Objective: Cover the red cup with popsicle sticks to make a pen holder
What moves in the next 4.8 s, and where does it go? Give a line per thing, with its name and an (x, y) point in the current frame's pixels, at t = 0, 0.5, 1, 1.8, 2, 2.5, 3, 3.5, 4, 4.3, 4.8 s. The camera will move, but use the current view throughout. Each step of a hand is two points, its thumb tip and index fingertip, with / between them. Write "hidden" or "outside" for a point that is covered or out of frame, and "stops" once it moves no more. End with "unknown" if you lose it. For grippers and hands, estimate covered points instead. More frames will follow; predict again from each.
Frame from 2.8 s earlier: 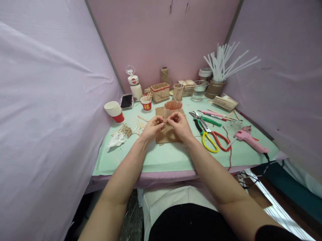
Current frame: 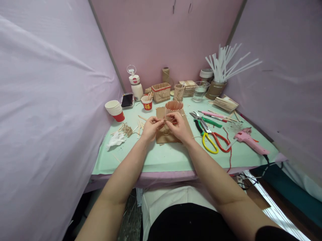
left hand: (165, 120)/(157, 121) (168, 124)/(164, 122) (167, 125)/(165, 116) (168, 124)/(164, 116) (168, 125)/(164, 117) (167, 125)/(165, 116) (165, 123)/(162, 115) (164, 122)/(162, 114) (164, 123)/(167, 115) (166, 124)/(166, 114) (166, 123)/(166, 123)

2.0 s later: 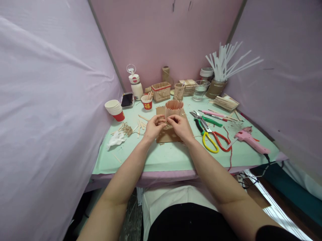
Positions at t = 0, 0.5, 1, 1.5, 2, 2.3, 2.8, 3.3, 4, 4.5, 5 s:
left hand: (168, 124)/(164, 116) (167, 124)/(165, 115) (165, 122)/(162, 114) (164, 122)/(162, 114) (164, 123)/(167, 114) (166, 123)/(166, 113) (166, 122)/(166, 122) (164, 122)/(165, 123) stops

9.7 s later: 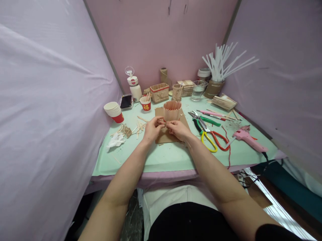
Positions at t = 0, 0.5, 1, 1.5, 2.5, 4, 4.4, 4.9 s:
right hand: (164, 125)/(167, 127) (164, 123)/(167, 124) (166, 121)/(165, 121) (165, 121)/(165, 123) (166, 119)/(168, 124) (166, 121)/(166, 122) (167, 119)/(164, 120) (166, 120)/(164, 120)

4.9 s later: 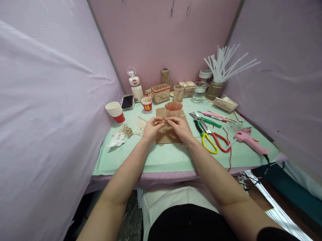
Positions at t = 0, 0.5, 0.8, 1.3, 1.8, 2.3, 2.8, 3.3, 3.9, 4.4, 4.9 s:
right hand: (167, 121)/(165, 121) (167, 123)/(164, 122) (166, 123)/(165, 123) (167, 122)/(166, 123) (168, 120)/(167, 122) (167, 121)/(166, 122) (167, 122)/(167, 123) (167, 122)/(167, 124) (165, 122)/(166, 123) (166, 121)/(169, 126) (164, 122)/(167, 123)

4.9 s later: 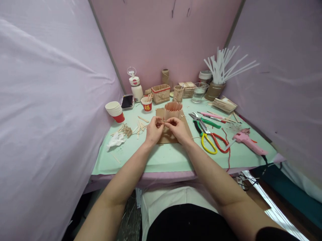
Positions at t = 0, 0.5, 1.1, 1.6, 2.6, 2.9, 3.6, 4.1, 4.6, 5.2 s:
length of jute twine: (164, 123) (165, 123) (168, 124) (168, 123) (168, 120) (166, 123) (165, 121) (167, 122) (171, 121) (166, 123)
left hand: (164, 125)/(162, 120) (166, 125)/(164, 121) (164, 126)/(166, 126) (167, 124)/(163, 121) (166, 122)/(161, 118) (166, 124)/(165, 118) (165, 124)/(165, 119) (168, 126)/(167, 117) (171, 129)/(172, 122) (165, 125)/(166, 119)
right hand: (164, 122)/(167, 123) (167, 122)/(168, 124) (168, 119)/(170, 125) (170, 118)/(170, 122) (170, 118)/(168, 119) (164, 125)/(163, 124) (166, 121)/(167, 121) (167, 120)/(166, 123) (172, 117)/(171, 121) (168, 122)/(168, 124)

